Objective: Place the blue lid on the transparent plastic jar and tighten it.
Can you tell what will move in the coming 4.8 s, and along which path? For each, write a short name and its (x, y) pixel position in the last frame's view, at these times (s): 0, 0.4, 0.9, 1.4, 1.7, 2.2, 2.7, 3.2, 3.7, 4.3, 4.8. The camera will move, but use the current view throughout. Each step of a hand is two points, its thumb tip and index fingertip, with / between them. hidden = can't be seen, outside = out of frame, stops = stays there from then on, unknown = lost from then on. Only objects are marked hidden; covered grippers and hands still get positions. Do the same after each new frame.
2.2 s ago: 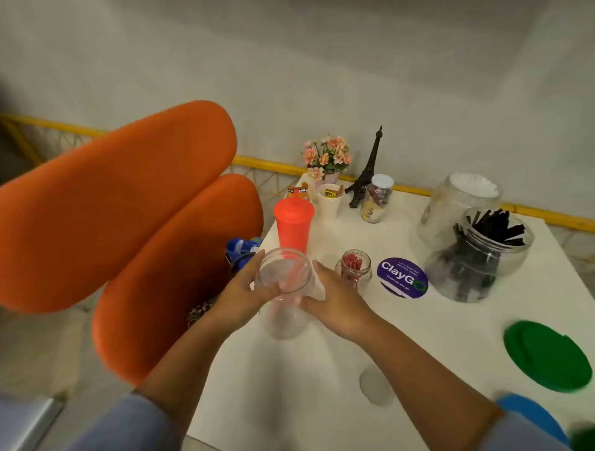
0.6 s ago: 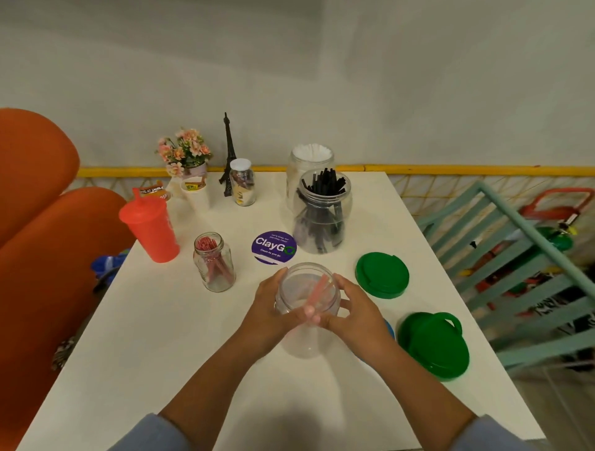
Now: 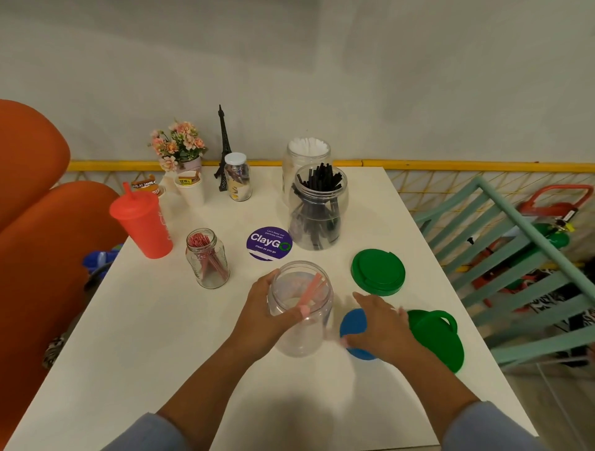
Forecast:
transparent plastic jar with pink straws: (300, 309) (302, 308) (301, 309) (295, 314) (294, 317) stops
blue lid: (359, 333) (361, 332) (346, 258) (296, 281) (294, 286) stops
left hand: (314, 305)/(285, 267) (316, 306)/(285, 269) (324, 329)/(287, 270) (314, 331)/(286, 277) stops
right hand: (340, 336)/(354, 288) (349, 348)/(358, 304) (332, 270)/(346, 225) (290, 306)/(287, 247) (291, 312)/(285, 252) (297, 316)/(277, 257) (298, 313)/(311, 262) (276, 311)/(277, 255) (286, 286)/(300, 252) (304, 309)/(326, 272) (267, 290)/(281, 252)

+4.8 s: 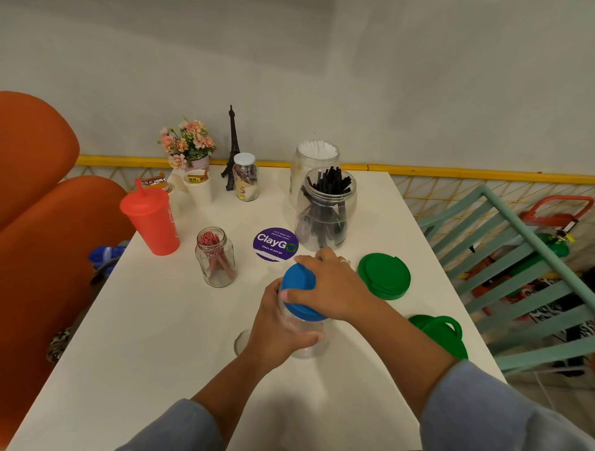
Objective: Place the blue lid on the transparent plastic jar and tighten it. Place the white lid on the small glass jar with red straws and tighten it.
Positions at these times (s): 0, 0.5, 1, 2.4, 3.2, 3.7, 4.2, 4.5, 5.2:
transparent plastic jar with pink straws: (304, 322) (305, 320) (306, 323) (296, 314) (186, 302) (159, 303) (154, 301) stops
blue lid: (307, 291) (309, 290) (310, 290) (302, 282) (174, 269) (144, 271) stops
small white lid: (243, 343) (243, 343) (243, 343) (243, 343) (243, 343) (243, 343) (244, 346) (274, 303) (293, 252)
left hand: (326, 330)/(294, 277) (326, 328)/(293, 276) (327, 334)/(296, 279) (274, 292)/(276, 271) (154, 271)/(153, 259) (122, 272)/(119, 257) (184, 254)/(175, 227) (237, 256)/(206, 225) (248, 257)/(215, 243)
right hand: (280, 290)/(293, 253) (301, 317)/(311, 255) (295, 312)/(318, 273) (279, 306)/(319, 260) (169, 299)/(199, 241) (194, 339)/(209, 293) (245, 361)/(242, 324) (264, 322)/(269, 291) (282, 261)/(296, 253)

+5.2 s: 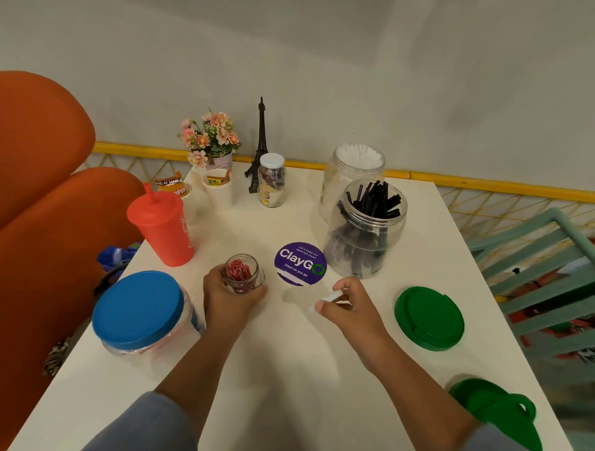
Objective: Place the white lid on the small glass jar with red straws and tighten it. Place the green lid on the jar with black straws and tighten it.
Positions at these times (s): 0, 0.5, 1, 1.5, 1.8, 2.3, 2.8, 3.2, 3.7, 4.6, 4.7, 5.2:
small glass jar with red straws: (243, 277) (278, 318) (284, 367) (290, 385) (284, 380) (282, 383) (285, 369) (290, 363) (270, 322) (247, 291) stops
small white lid: (328, 299) (298, 306) (298, 348) (295, 369) (294, 361) (292, 360) (292, 348) (296, 339) (269, 298) (247, 271) stops
left hand: (269, 285)/(231, 263) (308, 339)/(277, 301) (313, 397)/(294, 345) (306, 419)/(298, 358) (309, 409)/(298, 353) (315, 405)/(295, 349) (313, 393)/(294, 333) (288, 355)/(282, 320) (270, 306)/(274, 293) (293, 260)/(286, 237) (312, 254)/(303, 228) (363, 219)/(339, 194)
right hand: (311, 303)/(328, 292) (287, 325)/(313, 321) (278, 377)/(282, 314) (297, 387)/(265, 348) (275, 384)/(284, 333) (271, 373)/(294, 327) (260, 375)/(294, 311) (286, 377)/(305, 317) (264, 327)/(272, 293) (307, 281)/(321, 250) (333, 269)/(346, 242) (388, 229)/(416, 204)

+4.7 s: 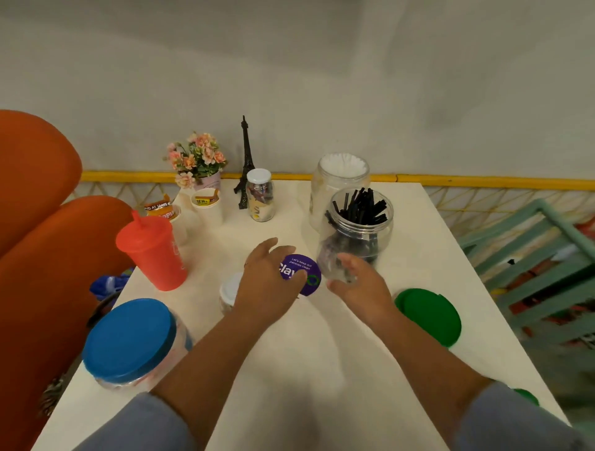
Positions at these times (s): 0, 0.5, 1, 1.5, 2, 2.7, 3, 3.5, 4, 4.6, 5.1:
large jar with black straws: (355, 236) (354, 238) (351, 249) (346, 305) (345, 351) (349, 358) (350, 358) (346, 361) (349, 365) stops
green lid with raised handle: (525, 398) (525, 398) (525, 398) (525, 398) (525, 398) (502, 431) (480, 400) (402, 333) (358, 342) (357, 336) (358, 341)
left hand: (302, 267)/(292, 241) (350, 227)/(326, 204) (352, 239)/(330, 214) (337, 294)/(324, 272) (332, 353)/(313, 321) (390, 422)/(333, 317) (382, 412)/(339, 323) (381, 414)/(331, 320) (380, 413)/(326, 315) (385, 411)/(324, 314) (382, 405)/(324, 314)
right hand: (325, 280)/(335, 251) (375, 235)/(401, 207) (367, 249)/(384, 224) (387, 291)/(387, 277) (392, 350)/(393, 328) (518, 409)/(482, 380) (508, 383)/(495, 386) (412, 289)/(412, 296) (353, 301)/(352, 303) (366, 276)/(368, 296) (364, 304)/(369, 318)

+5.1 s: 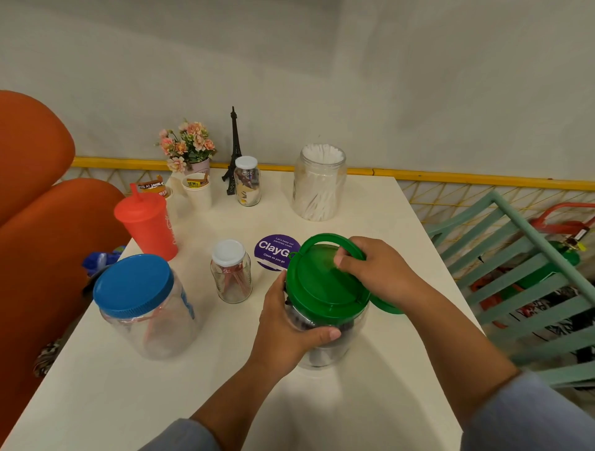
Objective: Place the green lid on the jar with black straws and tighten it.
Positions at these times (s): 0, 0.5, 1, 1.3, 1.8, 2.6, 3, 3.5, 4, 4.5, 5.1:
right hand: (333, 254)/(337, 264) (327, 256)/(320, 265) (326, 239)/(325, 240) (330, 236)/(318, 221) (342, 242)/(330, 251) (335, 247)/(341, 254) (333, 262)/(336, 256) (341, 258)/(342, 264) (340, 253)/(352, 267) (330, 260)/(319, 248) (330, 258)/(333, 254)

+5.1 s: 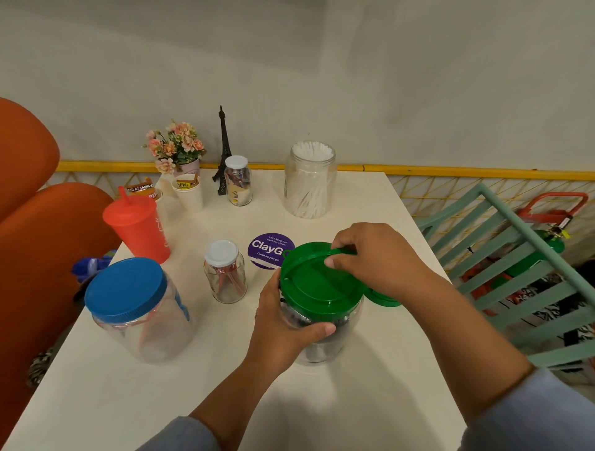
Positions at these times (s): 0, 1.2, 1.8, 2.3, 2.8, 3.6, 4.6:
large jar with black straws: (319, 316) (320, 316) (320, 316) (321, 316) (320, 316) (316, 316) (314, 301)
green lid with raised handle: (322, 281) (323, 282) (322, 283) (323, 283) (323, 283) (318, 282) (316, 265)
left hand: (340, 325)/(295, 266) (340, 326)/(296, 266) (340, 325)/(295, 267) (341, 326)/(295, 266) (341, 326)/(293, 266) (339, 327)/(294, 268) (334, 322)/(277, 250)
right hand: (322, 255)/(326, 251) (345, 264)/(333, 245) (327, 245)/(325, 218) (335, 264)/(326, 242) (311, 246)/(343, 254) (311, 316)/(311, 241) (302, 301)/(339, 228)

